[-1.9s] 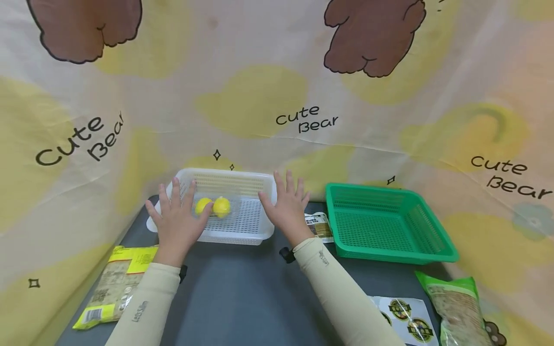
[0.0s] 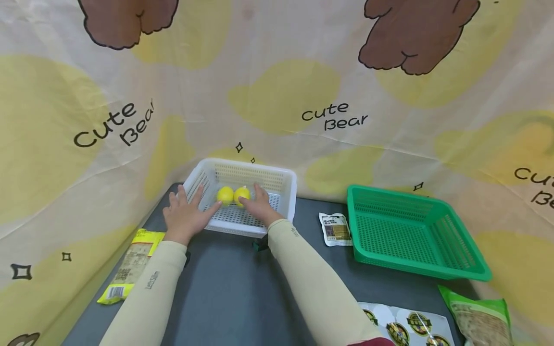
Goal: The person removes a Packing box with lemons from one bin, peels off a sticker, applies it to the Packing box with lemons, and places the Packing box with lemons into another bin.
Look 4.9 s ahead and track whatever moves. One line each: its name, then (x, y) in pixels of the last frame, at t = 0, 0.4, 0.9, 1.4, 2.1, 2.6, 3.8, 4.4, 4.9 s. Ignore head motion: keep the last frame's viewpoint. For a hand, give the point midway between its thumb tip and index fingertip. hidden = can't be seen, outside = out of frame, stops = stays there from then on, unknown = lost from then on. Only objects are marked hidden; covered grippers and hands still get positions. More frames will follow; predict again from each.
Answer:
clear plastic box with lemons: (234, 197) (237, 195) (240, 193) (257, 190) (307, 262) (300, 273) (292, 272) stops
right hand: (244, 190) (252, 186) (256, 184) (281, 187) (333, 265) (324, 277) (312, 276) (365, 306) (369, 321)

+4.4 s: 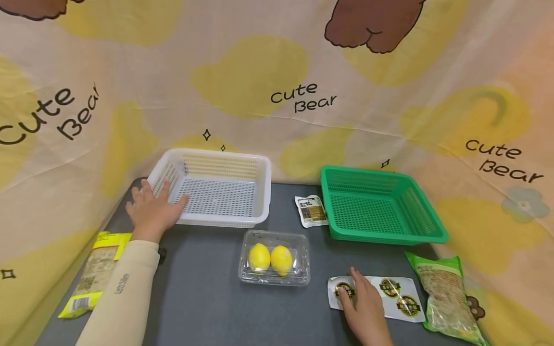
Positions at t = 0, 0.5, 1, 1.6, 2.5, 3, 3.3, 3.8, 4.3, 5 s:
left hand: (171, 187) (198, 193) (337, 331) (337, 337) stops
right hand: (342, 279) (347, 293) (347, 291) (346, 293) (347, 297) (351, 297) stops

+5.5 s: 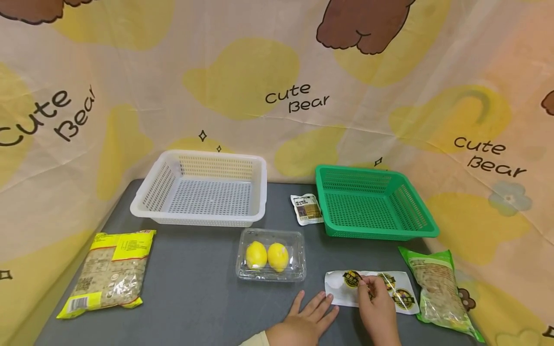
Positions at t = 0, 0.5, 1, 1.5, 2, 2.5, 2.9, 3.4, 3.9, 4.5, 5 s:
round black and gold sticker: (352, 279) (337, 270) (293, 251) (273, 250) stops
left hand: (333, 334) (334, 325) (273, 269) (265, 255) (268, 258) stops
right hand: (359, 283) (343, 271) (296, 254) (274, 250) (271, 253) (257, 260) (259, 260) (260, 258) (260, 258) (262, 261) (268, 262)

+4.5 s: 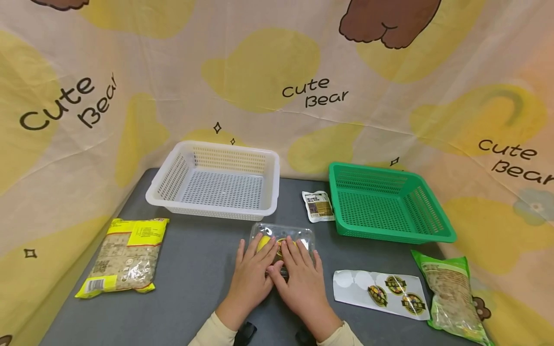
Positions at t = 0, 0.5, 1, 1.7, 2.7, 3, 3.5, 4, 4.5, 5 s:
left hand: (277, 254) (277, 255) (277, 255) (277, 257) (277, 256) (277, 257) (276, 257) (266, 249) stops
right hand: (272, 255) (278, 257) (285, 257) (304, 255) (401, 232) (434, 221) (440, 208) stops

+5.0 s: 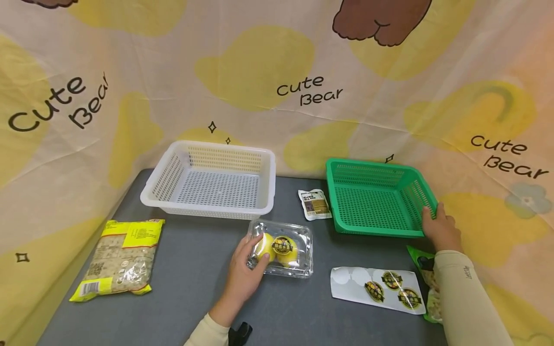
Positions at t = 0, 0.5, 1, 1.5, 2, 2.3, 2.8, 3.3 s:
clear plastic box with lemons: (280, 249) (280, 250) (290, 248) (328, 214) (373, 188) (376, 200) stops
round black and gold sticker: (282, 246) (282, 248) (290, 244) (329, 207) (376, 183) (378, 194) (375, 199) (375, 199)
left hand: (263, 246) (263, 249) (269, 246) (308, 210) (361, 180) (364, 188) (361, 197) (368, 188)

